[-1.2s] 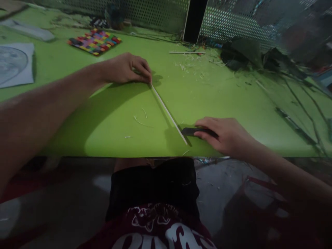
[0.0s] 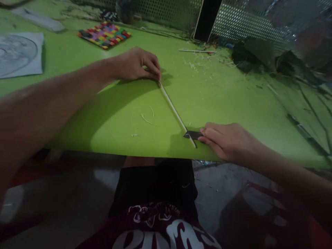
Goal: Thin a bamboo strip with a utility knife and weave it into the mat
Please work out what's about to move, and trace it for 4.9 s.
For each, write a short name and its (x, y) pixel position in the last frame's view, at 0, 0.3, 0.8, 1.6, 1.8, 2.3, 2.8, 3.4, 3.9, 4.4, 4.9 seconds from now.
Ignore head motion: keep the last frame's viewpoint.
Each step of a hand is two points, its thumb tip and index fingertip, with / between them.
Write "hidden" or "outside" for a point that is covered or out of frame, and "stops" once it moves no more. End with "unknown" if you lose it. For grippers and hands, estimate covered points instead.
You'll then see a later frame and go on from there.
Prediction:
long thin bamboo strip: (173, 109) (172, 108) (172, 108) (169, 108) (171, 110) (174, 102) (171, 96) (141, 74) (148, 74) (148, 72) (156, 78)
utility knife: (205, 137) (207, 139) (208, 141) (211, 140) (220, 130) (248, 105) (223, 97) (196, 88) (194, 102) (193, 107) (193, 107)
left hand: (162, 79)/(162, 77) (161, 80)/(162, 78) (161, 80)/(162, 79) (160, 79)/(161, 79) (160, 80)/(161, 80) (169, 96)/(173, 91) (180, 103)/(177, 109) (166, 97)/(168, 101) (167, 97)/(169, 99) (165, 92)/(169, 109) (183, 79)/(187, 80)
right hand: (201, 139)/(208, 144) (203, 141)/(208, 144) (204, 143)/(206, 143) (206, 140)/(207, 141) (211, 131)/(212, 133) (235, 110)/(237, 107) unknown

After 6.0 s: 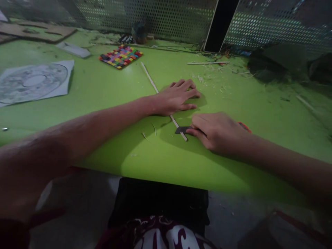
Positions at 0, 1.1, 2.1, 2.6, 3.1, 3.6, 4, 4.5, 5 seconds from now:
utility knife: (199, 131) (194, 131) (200, 132) (196, 133) (195, 132) (198, 132) (202, 132) (209, 136) (216, 138)
left hand: (198, 108)/(200, 98) (200, 109)/(201, 99) (201, 99)/(199, 95) (201, 87)/(193, 86) (201, 89)/(195, 85) stops
right hand: (188, 130)/(196, 133) (195, 131)/(182, 126) (207, 132)/(188, 127) (202, 133)/(188, 128) (208, 135)/(188, 127) (210, 136)/(192, 126) (213, 137)/(194, 125) (219, 142)/(205, 128) (227, 150)/(215, 134)

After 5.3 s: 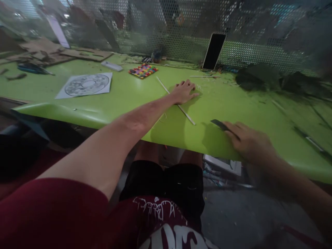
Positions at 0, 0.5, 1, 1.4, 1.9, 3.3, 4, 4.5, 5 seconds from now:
utility knife: (227, 129) (202, 121) (202, 125) (204, 127) (206, 129) (198, 122) (195, 122) (203, 121) hidden
left hand: (199, 94)/(195, 90) (199, 94)/(196, 90) (198, 94)/(196, 91) (198, 95)/(195, 91) (198, 95)/(195, 91) (197, 95)/(195, 91) (196, 95)/(196, 92) (196, 95)/(196, 92) (200, 93)/(200, 97)
right hand: (226, 131)/(222, 123) (199, 121)/(194, 116) (201, 125)/(197, 119) (205, 129)/(199, 122) (209, 132)/(201, 123) (192, 126)/(194, 124) (200, 126)/(198, 125) (199, 126)/(200, 128) unknown

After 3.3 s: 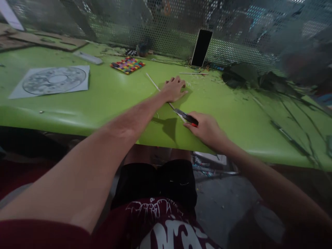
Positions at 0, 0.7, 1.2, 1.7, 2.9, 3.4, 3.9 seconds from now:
utility knife: (190, 120) (187, 119) (196, 119) hidden (195, 124) (197, 126) (199, 127)
left hand: (187, 92)/(185, 88) (187, 92)/(186, 88) (187, 92)/(187, 89) (191, 91)/(191, 94) (199, 103)/(196, 97) stops
right hand: (186, 124)/(186, 122) (193, 124)/(190, 123) (192, 124)/(193, 126) unknown

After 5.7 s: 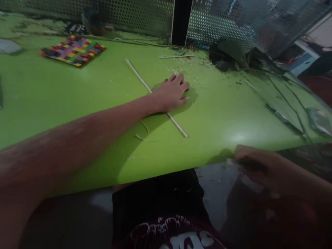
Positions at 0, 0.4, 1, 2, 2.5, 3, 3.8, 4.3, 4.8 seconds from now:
left hand: (190, 99)/(190, 90) (187, 96)/(189, 91) (186, 96)/(188, 91) (183, 96)/(185, 89) (184, 96)/(185, 89) (185, 95)/(187, 90) (185, 95)/(186, 90) (184, 95)/(186, 90) (187, 94)/(185, 89)

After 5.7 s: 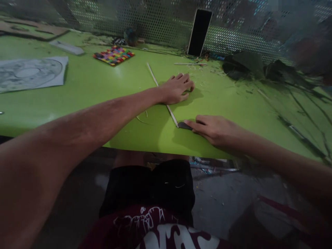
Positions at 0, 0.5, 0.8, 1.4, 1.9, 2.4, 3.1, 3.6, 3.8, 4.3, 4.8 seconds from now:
long thin bamboo strip: (160, 91) (161, 93) (161, 93) (161, 94) (166, 73) (165, 73) (158, 81) (160, 83) (153, 84) (155, 84) (155, 80)
utility knife: (197, 127) (199, 127) (204, 112) (203, 84) (207, 86) (208, 78) (200, 84) (198, 87) (199, 86) (198, 87) (194, 88)
left hand: (188, 95)/(191, 91) (189, 96)/(191, 92) (185, 80)/(187, 82) (156, 85)/(158, 88) (156, 73)/(160, 75) (154, 71)/(155, 76) (151, 76)/(156, 80) (156, 77)/(160, 78) (156, 77)/(161, 76) (158, 74)/(163, 74) (159, 79)/(163, 82)
right hand: (199, 128)/(184, 123) (198, 128)/(186, 118) (200, 113)/(190, 104) (199, 84)/(197, 85) (201, 81)/(197, 79) (204, 80)/(199, 70) (197, 85)/(191, 77) (195, 87)/(188, 81) (196, 86)/(190, 78) (195, 87)/(189, 80) (193, 91)/(186, 84)

